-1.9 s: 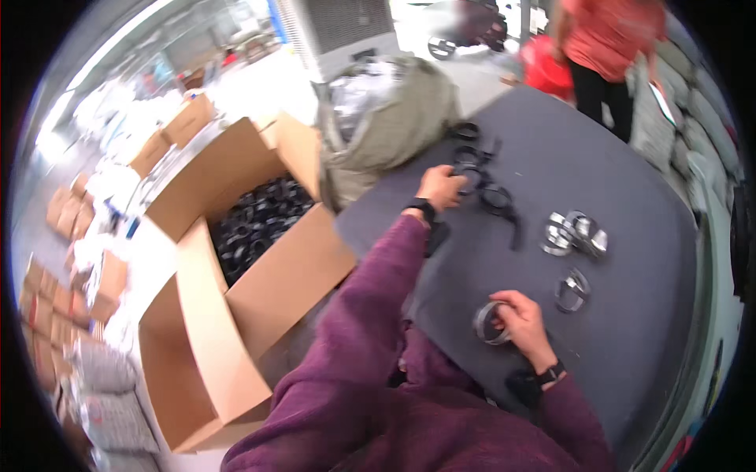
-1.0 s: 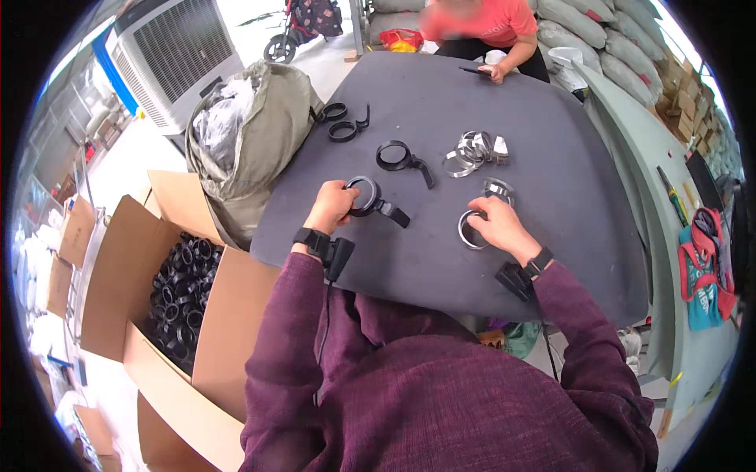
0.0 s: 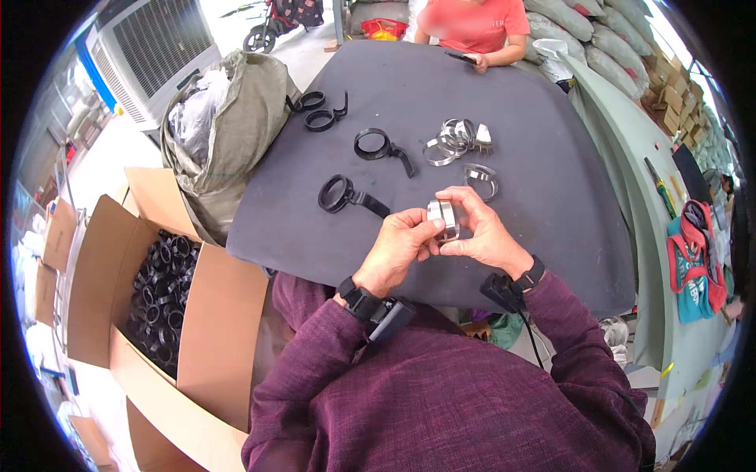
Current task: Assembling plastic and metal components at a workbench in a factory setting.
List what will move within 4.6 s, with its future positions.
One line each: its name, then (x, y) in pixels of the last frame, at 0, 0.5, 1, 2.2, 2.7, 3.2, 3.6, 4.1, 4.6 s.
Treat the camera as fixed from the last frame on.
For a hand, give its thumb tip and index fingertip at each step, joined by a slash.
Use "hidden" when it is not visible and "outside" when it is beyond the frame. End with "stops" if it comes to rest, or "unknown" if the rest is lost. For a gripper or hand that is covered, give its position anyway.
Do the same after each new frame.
black plastic ring with handle: (338, 194) (338, 194) (345, 190) (314, 180) (307, 181) (319, 180) (343, 218) (349, 228) (376, 249)
single shiny metal ring: (448, 221) (456, 205) (482, 223) (490, 244) (492, 243) (494, 251) (492, 252) (483, 252) (449, 249)
nested shiny metal rings: (438, 219) (438, 206) (418, 215) stops
left hand: (441, 220)/(445, 225) (435, 196)/(439, 206) (378, 210)/(370, 195) (336, 188)/(340, 183) (325, 185)/(326, 199) (310, 201)/(303, 207) (322, 233)/(316, 234) (325, 244)/(319, 248) (354, 276)/(345, 276)
right hand: (441, 251)/(439, 193) (471, 207)/(466, 185) (494, 217)/(491, 206) (494, 268)/(488, 216) (497, 270)/(489, 205) (510, 270)/(482, 231) (497, 271)/(493, 229) (496, 258)/(477, 237) (452, 275)/(440, 221)

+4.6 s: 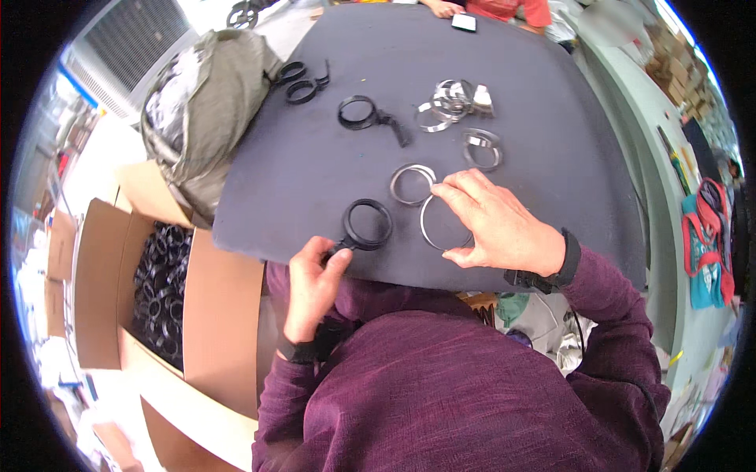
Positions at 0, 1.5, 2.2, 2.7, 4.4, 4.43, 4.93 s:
black plastic ring with handle: (366, 225) hidden (334, 189) (335, 188) hidden hidden (346, 186)
single shiny metal ring: (448, 222) hidden (337, 186) (338, 184) hidden hidden (347, 185)
left hand: (346, 254)/(337, 254) (348, 281)/(349, 285) (312, 215)/(317, 231) (312, 209)/(314, 229) (323, 218)/(322, 237) stops
right hand: (453, 250)/(437, 191) (320, 266)/(308, 232) (446, 172)/(448, 146) (505, 187)/(506, 175) (694, 222)/(694, 224) (693, 222)/(693, 223) (683, 218)/(690, 215)

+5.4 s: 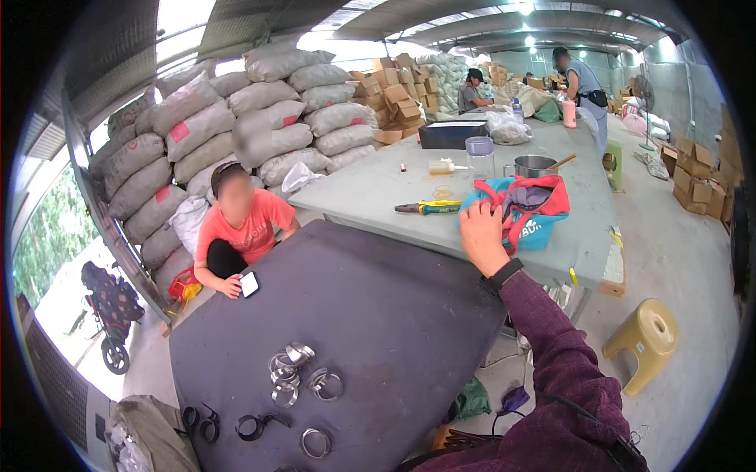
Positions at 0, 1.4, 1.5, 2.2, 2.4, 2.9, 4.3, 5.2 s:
teal and red cloth bag: (522, 211) (522, 211) (522, 211) (522, 211) (522, 211) (522, 211) (522, 211) (506, 216)
right hand: (467, 225)/(469, 210) (465, 228)/(467, 213) (465, 228)/(467, 213) (458, 338)/(461, 325) (460, 336)/(462, 324) (464, 336)/(464, 321) (447, 341)/(447, 332) (520, 225)/(516, 182)

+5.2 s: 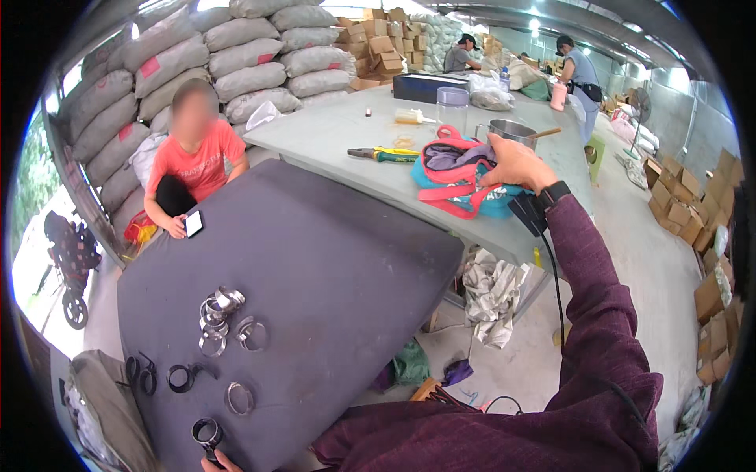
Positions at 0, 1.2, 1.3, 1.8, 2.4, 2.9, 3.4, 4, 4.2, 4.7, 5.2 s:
teal and red cloth bag: (470, 175) (522, 166) (510, 170) (518, 194) (531, 191) stops
left hand: (218, 451)/(220, 466) (215, 453)/(214, 461) (213, 452)/(212, 460) (216, 449)/(209, 452) (217, 450)/(215, 459) (216, 453)/(216, 464) (218, 454)/(219, 469) (218, 452)/(218, 465) (219, 454)/(219, 466) (219, 453)/(219, 465) (232, 458)/(224, 461)
right hand: (485, 188)/(487, 142) (571, 124)/(561, 113) (563, 125)/(555, 122) (530, 178)/(536, 168) (379, 317)/(386, 284) (376, 316)/(382, 287) stops

